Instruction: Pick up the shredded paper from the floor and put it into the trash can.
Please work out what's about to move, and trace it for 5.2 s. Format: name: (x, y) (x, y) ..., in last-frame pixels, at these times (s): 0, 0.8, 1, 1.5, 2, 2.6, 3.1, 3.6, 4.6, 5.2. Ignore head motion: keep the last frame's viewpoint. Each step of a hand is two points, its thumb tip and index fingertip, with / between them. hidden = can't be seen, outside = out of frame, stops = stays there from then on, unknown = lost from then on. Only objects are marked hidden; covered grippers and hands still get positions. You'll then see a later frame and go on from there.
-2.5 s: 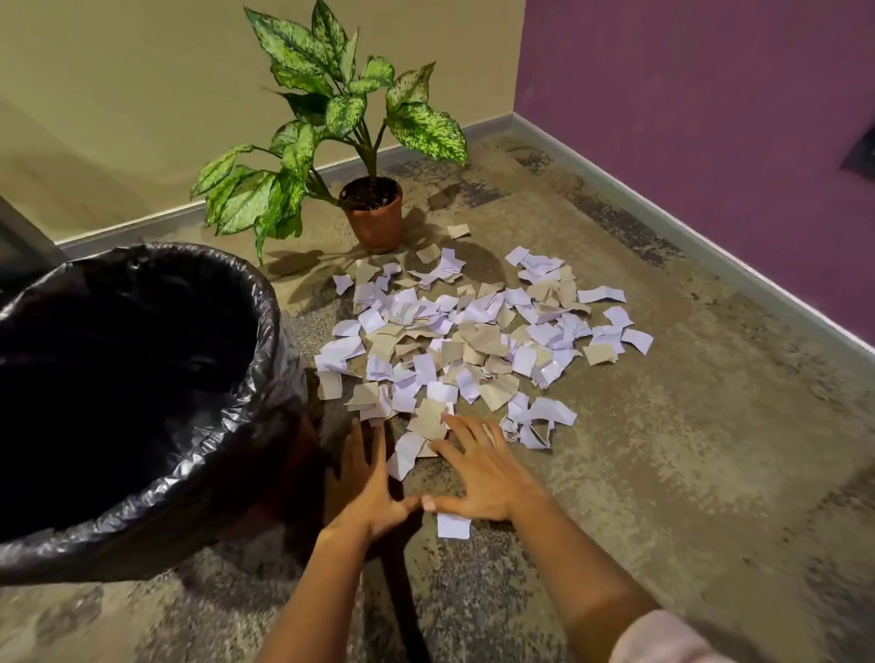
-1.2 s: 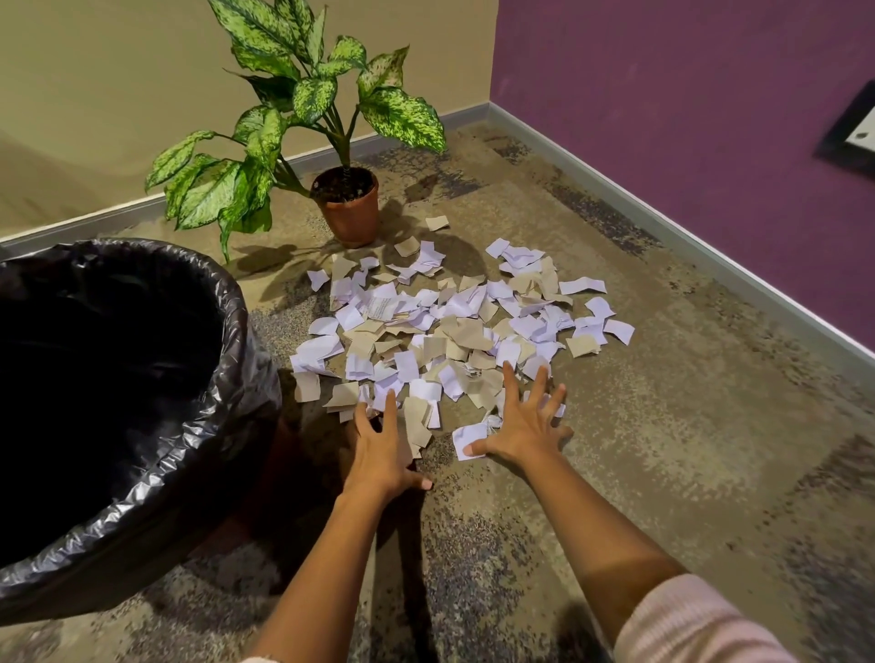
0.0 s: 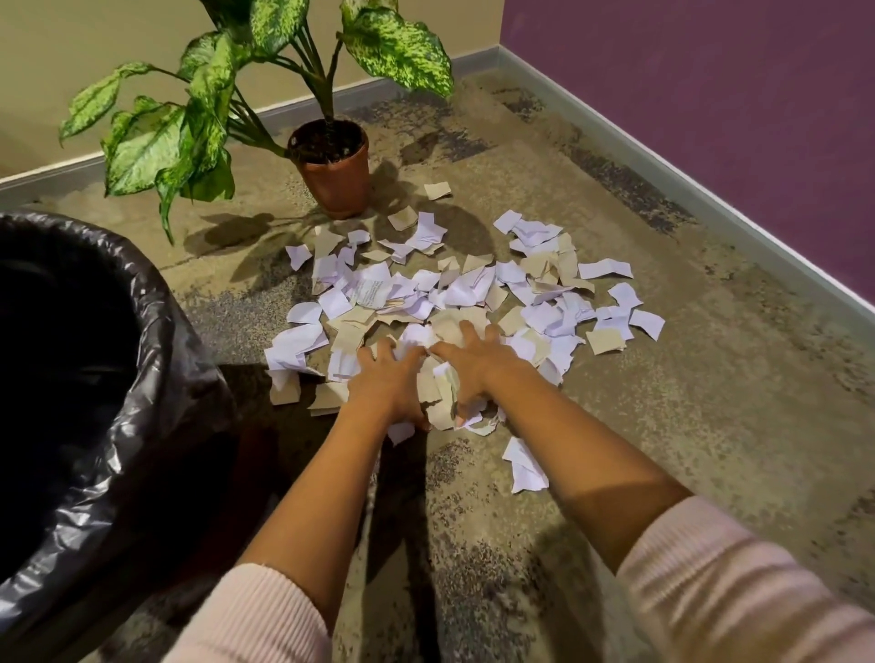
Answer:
bunch of paper scraps: (437, 385) (454, 363) (461, 326) (288, 114) outside (84, 470) (107, 489) stops
bunch of paper scraps: hidden hidden (419, 454) (419, 454) (419, 454) (419, 454) (419, 454) (419, 454) (425, 448) (429, 426)
left hand: (424, 422)/(419, 355) (400, 391)/(403, 370) (391, 357)/(394, 344) (128, 128)/(124, 113) outside outside outside (251, 226)/(209, 119) (435, 531)/(430, 431) (430, 499)/(418, 397)
right hand: (470, 414)/(434, 348) (509, 370)/(499, 349) (520, 335)/(508, 313) (354, 141)/(343, 89) outside outside outside (308, 261)/(314, 240) (523, 460)/(511, 440) (480, 406)/(463, 374)

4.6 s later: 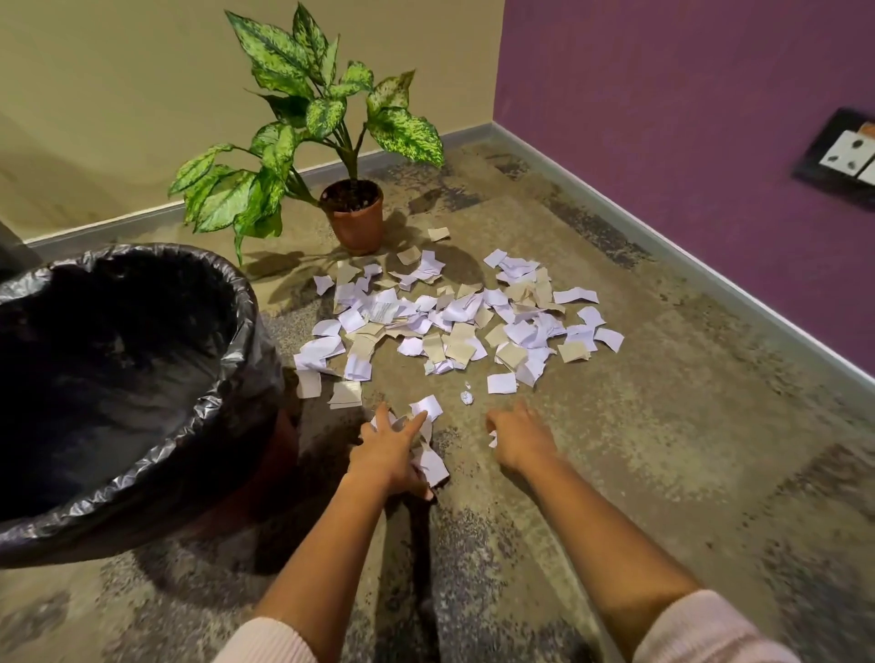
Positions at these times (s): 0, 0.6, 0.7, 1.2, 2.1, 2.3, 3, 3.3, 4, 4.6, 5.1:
bunch of paper scraps: (421, 440) (425, 424) (424, 423) (420, 428) (413, 450) (414, 452) (421, 363) (348, 273) (154, 388) (174, 424) (174, 424)
left hand: (426, 495)/(424, 417) (423, 472)/(415, 392) (428, 482)/(417, 393) (413, 487)/(392, 393) (394, 442)/(397, 428) (386, 438)/(389, 435) (398, 347)/(402, 338) (301, 249)/(307, 238) (55, 345)/(45, 302) (164, 274)/(149, 243) (397, 348)/(402, 327)
right hand: (500, 443)/(491, 428) (465, 399)/(453, 376) (461, 412)/(450, 383) (413, 416)/(419, 377) (431, 443)/(420, 425) (446, 445)/(433, 437) (462, 351)/(445, 352) (369, 274)/(347, 272) (90, 341)/(85, 315) (192, 269)/(182, 239) (451, 378)/(432, 352)

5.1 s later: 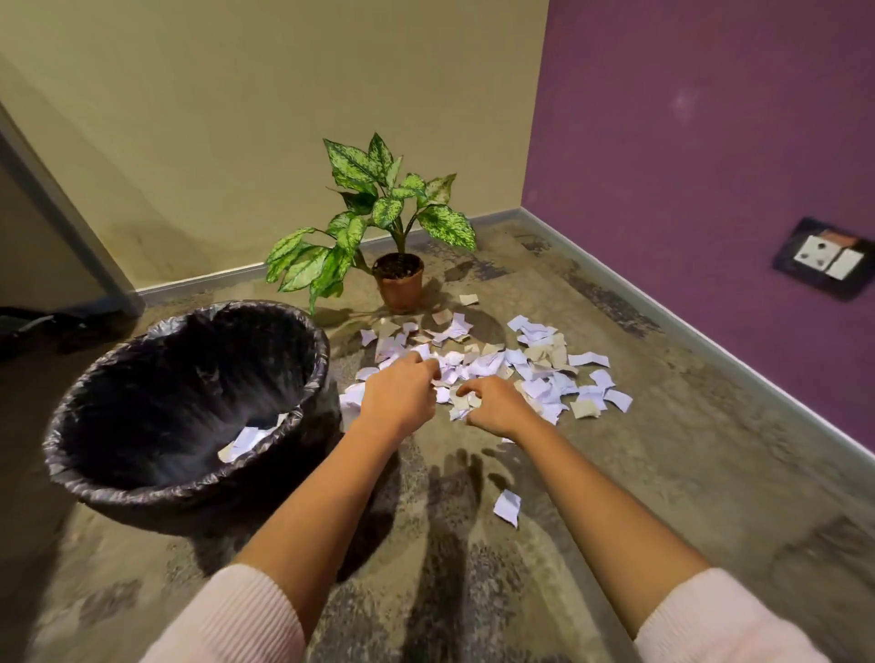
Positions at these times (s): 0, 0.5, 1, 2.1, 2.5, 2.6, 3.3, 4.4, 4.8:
bunch of paper scraps: hidden (477, 386) (477, 386) (482, 380) (487, 384) (489, 386) (481, 390) (370, 266) (271, 305)
left hand: (429, 388)/(434, 372) (448, 485)/(445, 469) (466, 456)/(461, 425) (476, 412)/(450, 361) (473, 406)/(470, 378) (468, 402)/(468, 381) (429, 381)/(441, 376) (303, 270)/(323, 265) (216, 309)/(205, 297)
right hand: (471, 417)/(456, 395) (500, 529)/(494, 488) (514, 446)/(504, 429) (521, 422)/(512, 361) (522, 418)/(505, 382) (523, 415)/(505, 387) (538, 405)/(522, 394) (404, 282)/(382, 265) (289, 295)/(266, 279)

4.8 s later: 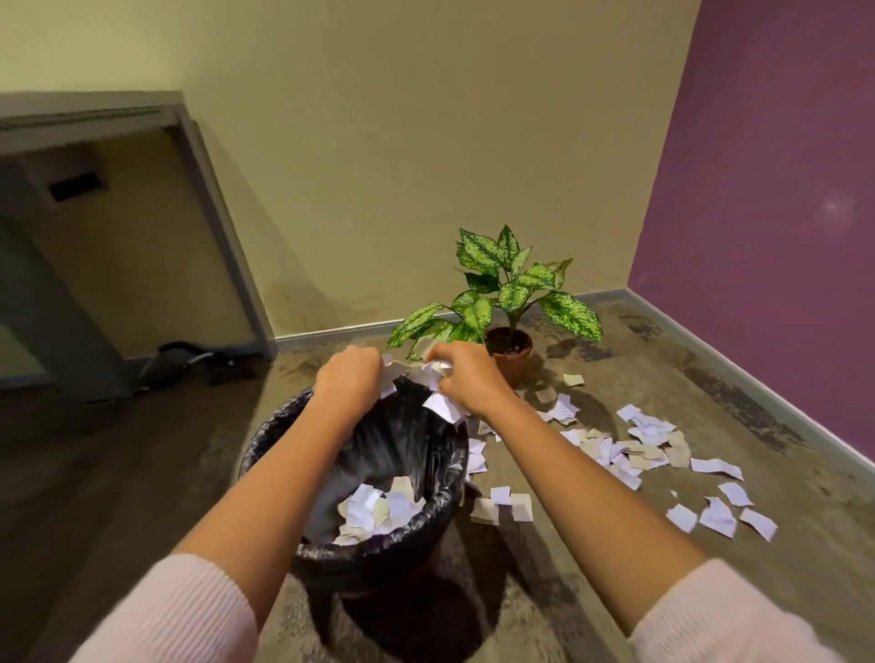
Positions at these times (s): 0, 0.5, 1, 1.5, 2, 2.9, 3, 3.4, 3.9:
bunch of paper scraps: (421, 383) (375, 434) (376, 499) stops
bunch of paper scraps: (485, 485) (485, 485) (485, 485) (485, 485) (485, 485) (476, 462) (470, 466) (476, 469) (515, 517)
left hand: (382, 384)/(372, 371) (326, 433)/(330, 424) (346, 418)/(344, 404) (443, 372)/(437, 363) (532, 456)/(527, 435) (507, 529)/(459, 454) (502, 525)/(456, 453) (501, 520)/(474, 476) (501, 524)/(502, 514)
right hand: (445, 380)/(426, 362) (393, 425)/(376, 399) (390, 421)/(389, 384) (485, 389)/(480, 367) (559, 474)/(551, 447) (474, 459)/(468, 446) (463, 456)/(459, 450) (485, 480)/(471, 471) (531, 527)/(511, 507)

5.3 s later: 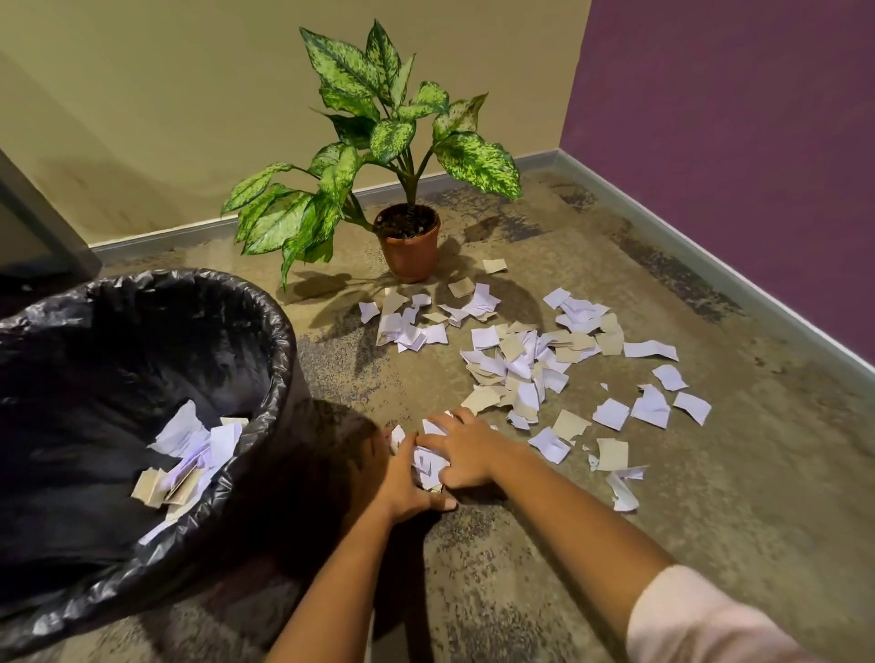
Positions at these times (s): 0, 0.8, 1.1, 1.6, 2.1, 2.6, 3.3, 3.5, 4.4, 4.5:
bunch of paper scraps: (427, 462) (460, 488) (469, 492) (474, 433) (349, 287) (148, 353) (183, 471) stops
left hand: (455, 507)/(420, 438) (444, 491)/(435, 491) (421, 503)/(435, 499) (421, 448)/(437, 435) (306, 283)/(304, 287) (66, 376)/(74, 356) (35, 374)/(18, 338) (78, 331)/(57, 305) (472, 516)/(455, 470) (473, 533)/(454, 471)
right hand: (445, 477)/(417, 438) (498, 475)/(477, 464) (526, 479)/(503, 476) (531, 408)/(514, 406) (380, 239)/(343, 242) (142, 304)/(115, 312) (129, 339)/(132, 323) (169, 309)/(161, 299) (528, 496)/(501, 455) (520, 522)/(491, 474)

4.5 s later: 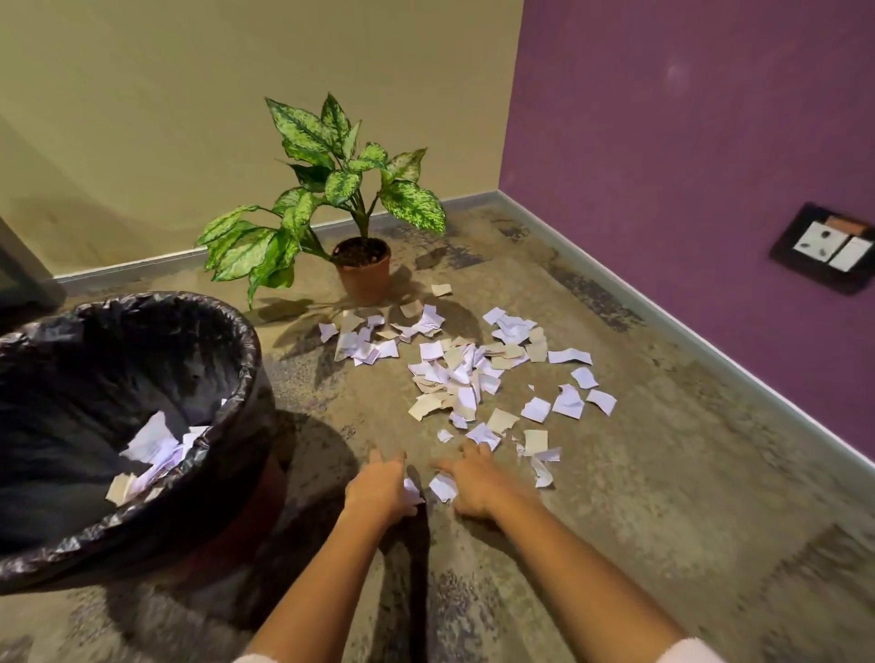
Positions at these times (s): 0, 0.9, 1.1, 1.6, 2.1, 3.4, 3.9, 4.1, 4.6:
bunch of paper scraps: (457, 381) (457, 381) (457, 381) (465, 393) (463, 387) (470, 423) (485, 431) (489, 429) (494, 445)
left hand: (414, 511)/(400, 462) (448, 467)/(428, 420) (452, 469)/(434, 416) (472, 449)/(448, 375) (461, 423)/(439, 345) (458, 475)/(450, 392) (487, 461)/(483, 399) (475, 448)/(476, 413) (462, 456)/(471, 453)
right hand: (455, 499)/(431, 463) (508, 453)/(528, 404) (533, 496)/(547, 425) (481, 417)/(491, 372) (456, 400)/(452, 343) (476, 480)/(470, 393) (502, 466)/(479, 408) (504, 442)/(479, 413) (511, 447)/(498, 442)

